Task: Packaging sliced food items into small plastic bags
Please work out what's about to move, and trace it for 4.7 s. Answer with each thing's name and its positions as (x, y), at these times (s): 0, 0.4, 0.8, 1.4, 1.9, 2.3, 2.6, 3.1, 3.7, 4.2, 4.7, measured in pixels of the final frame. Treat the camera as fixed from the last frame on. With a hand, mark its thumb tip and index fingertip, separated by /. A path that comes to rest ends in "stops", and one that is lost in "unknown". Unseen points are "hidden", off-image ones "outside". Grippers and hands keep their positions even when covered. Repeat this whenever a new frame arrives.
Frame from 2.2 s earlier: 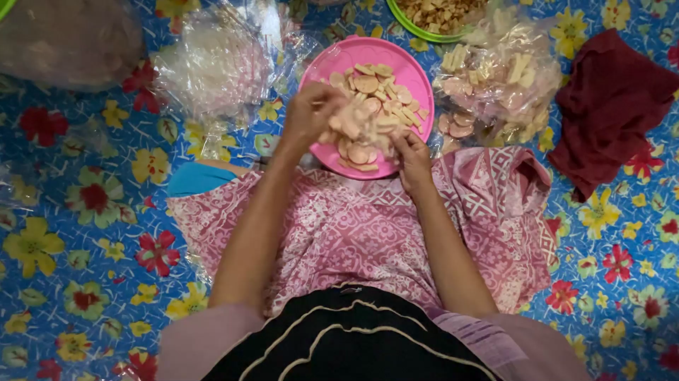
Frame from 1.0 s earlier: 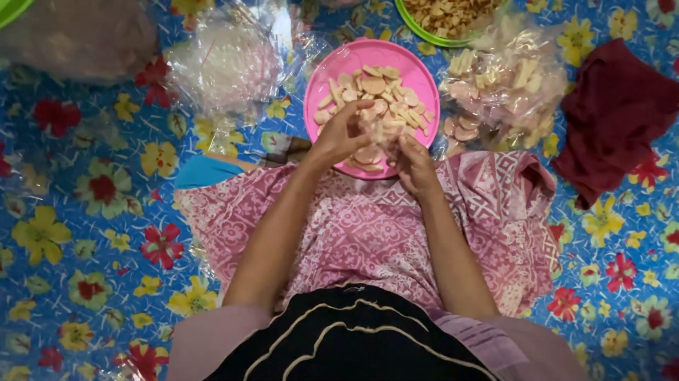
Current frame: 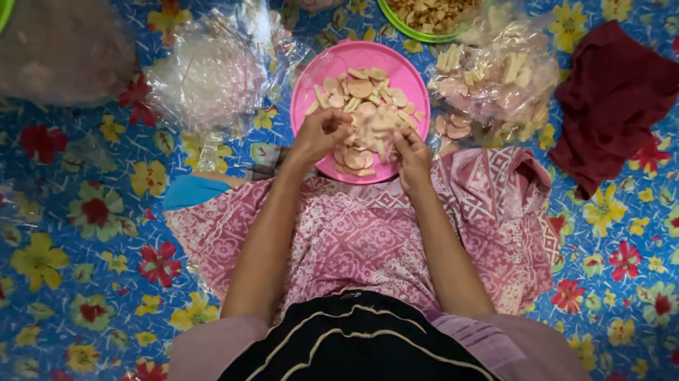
small clear plastic bag: (371, 127) (375, 129) (374, 133) (365, 135) (368, 146) (368, 143) stops
left hand: (349, 131)/(352, 116) (364, 128)/(359, 125) (353, 135)/(357, 122) (349, 130)/(350, 120) (375, 153)/(374, 148) (372, 148)/(363, 149) (373, 142)/(370, 141) (374, 149)/(369, 147) (377, 152)/(371, 150) (373, 148)/(371, 145) (373, 144)/(373, 135)
right hand: (393, 133)/(393, 133) (391, 132)/(392, 133) (396, 135)/(396, 133) (380, 146)/(382, 143) (371, 153)/(369, 149) (369, 153)/(368, 149) (373, 144)/(372, 141) (369, 154)/(369, 148) (372, 155)/(373, 149) (374, 148)/(379, 137) (376, 143)/(385, 131)

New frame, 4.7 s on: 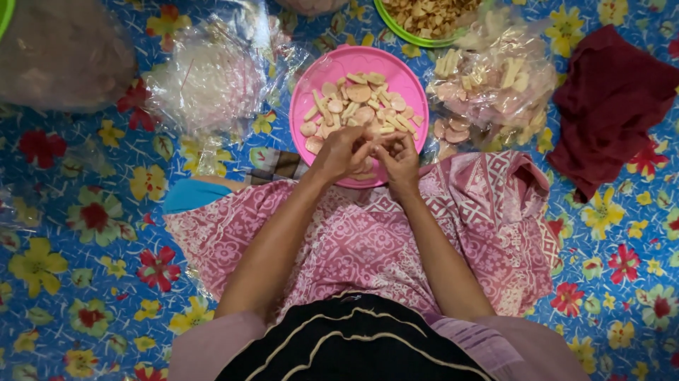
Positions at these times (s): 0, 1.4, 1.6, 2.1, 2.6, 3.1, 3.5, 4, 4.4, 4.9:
small clear plastic bag: (372, 143) (367, 144) (367, 144) (369, 144) (365, 139) (362, 136) (360, 137) (371, 144) stops
left hand: (372, 147)/(373, 138) (372, 144)/(366, 145) (371, 142)/(364, 143) (375, 143)/(371, 140) (375, 153)/(372, 150) (372, 154)/(367, 152) (368, 155)/(359, 156) (367, 152)/(359, 149) (361, 133)/(359, 125) (372, 151)/(372, 128)
right hand: (375, 146)/(385, 134) (366, 157)/(375, 140) (368, 153)/(373, 141) (374, 149)/(372, 143) (369, 157)/(366, 152) (367, 157)/(366, 153) (364, 161)/(363, 158) (376, 151)/(372, 151) (381, 155)/(374, 147) (382, 155)/(380, 154)

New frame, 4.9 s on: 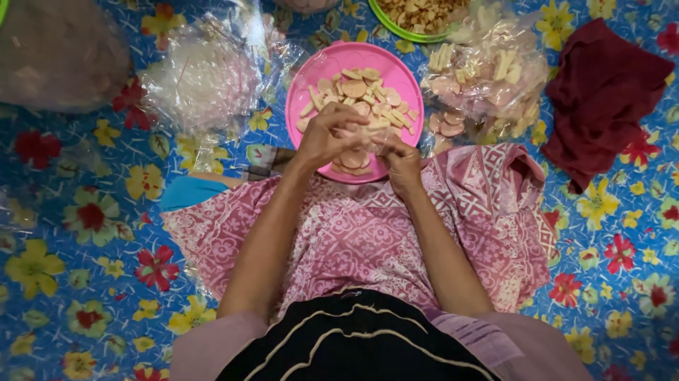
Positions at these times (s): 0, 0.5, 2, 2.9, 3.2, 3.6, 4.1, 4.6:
small clear plastic bag: (366, 138) (355, 124) (365, 136) (363, 138) (365, 139) (362, 141) (358, 148) (357, 147)
round pink sausage slice: hidden hidden (369, 141) (362, 139) (362, 142) (361, 148) (355, 155) (355, 153)
left hand: (367, 143)/(367, 120) (352, 126)/(352, 113) (352, 143)/(355, 130) (363, 154)/(372, 124) (366, 150)/(374, 120) (354, 149)/(363, 117) (361, 147)/(361, 140) (361, 135)/(361, 127)
right hand: (377, 148)/(376, 147) (369, 138)/(363, 128) (378, 142)/(384, 133) (368, 147)/(381, 125) (372, 141)/(387, 123) (373, 142)/(390, 124) (365, 151)/(378, 134) (364, 144)/(367, 136)

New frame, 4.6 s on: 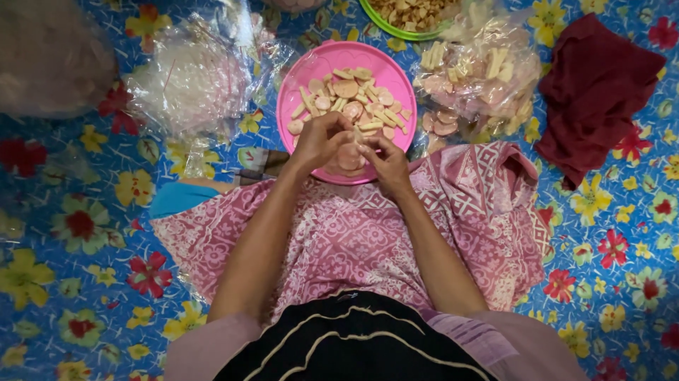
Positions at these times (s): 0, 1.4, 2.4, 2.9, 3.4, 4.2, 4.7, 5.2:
small clear plastic bag: (351, 149) (587, 103) hidden hidden hidden hidden hidden hidden
small clear plastic bag: hidden hidden hidden (272, 68) (282, 61) (362, 130) stops
round pink sausage slice: (349, 156) (585, 107) hidden hidden hidden hidden hidden hidden
left hand: (355, 137)/(355, 130) (329, 110)/(335, 104) (193, 82)/(193, 72) (258, 103)/(265, 90) (266, 79)/(264, 81) (349, 132)/(340, 122) (378, 142)/(371, 135) (367, 136)/(362, 135)
right hand: (358, 147)/(361, 138) (593, 123)/(602, 118) (379, 144)/(377, 140) (376, 144)/(374, 139) (375, 145)/(373, 138) (381, 141)/(379, 140) (369, 148)/(371, 146) (378, 141)/(380, 139)

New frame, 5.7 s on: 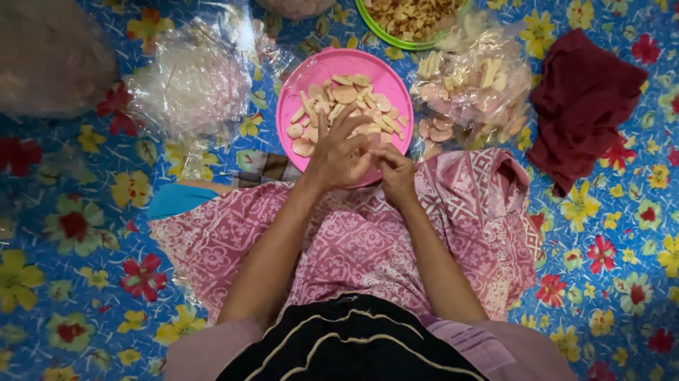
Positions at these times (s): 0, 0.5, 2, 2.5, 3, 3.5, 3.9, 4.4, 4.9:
small clear plastic bag: (370, 146) (361, 142) (316, 98) (344, 131) (360, 144) stops
round pink sausage slice: hidden hidden hidden (351, 160) (363, 152) stops
left hand: (370, 157)/(363, 153) (342, 143)/(349, 116) (317, 105)/(305, 87) (337, 136)/(337, 119) (351, 158)/(356, 140) (356, 153)/(364, 127) (357, 157)/(364, 124) stops
right hand: (372, 156)/(366, 152) (378, 156)/(372, 153) (348, 169)/(348, 158) (354, 163)/(356, 154) (370, 151)/(372, 142) (370, 152)/(373, 143) (372, 150)/(371, 144) (374, 151)/(372, 148) (372, 147)/(375, 139)

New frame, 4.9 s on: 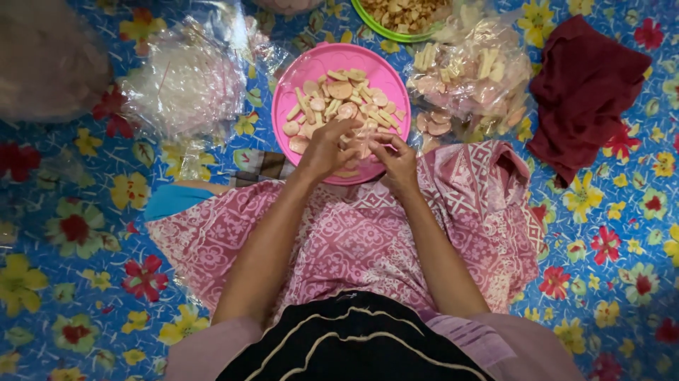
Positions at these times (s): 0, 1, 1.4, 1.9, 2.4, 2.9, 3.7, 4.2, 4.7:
small clear plastic bag: (360, 141) (358, 138) (328, 111) (328, 114) (351, 126) (359, 139) (358, 139) (353, 142) (350, 151)
round pink sausage slice: (360, 148) (358, 144) (329, 118) (330, 122) (348, 134) (354, 148) (355, 148) (351, 151) (349, 159)
left hand: (357, 152)/(363, 122) (357, 144)/(361, 111) (322, 111)/(319, 79) (319, 116)/(316, 86) (340, 132)/(346, 102) (350, 145)/(355, 118) (355, 151)/(361, 120) (358, 146)/(359, 117) (349, 137)/(351, 129)
right hand: (369, 142)/(372, 134) (372, 139)/(382, 132) (365, 118)/(371, 100) (348, 123)/(347, 111) (373, 135)/(376, 125) (373, 141)/(375, 132) (368, 141)/(370, 133) (359, 154)/(369, 130) (358, 152)/(368, 134)

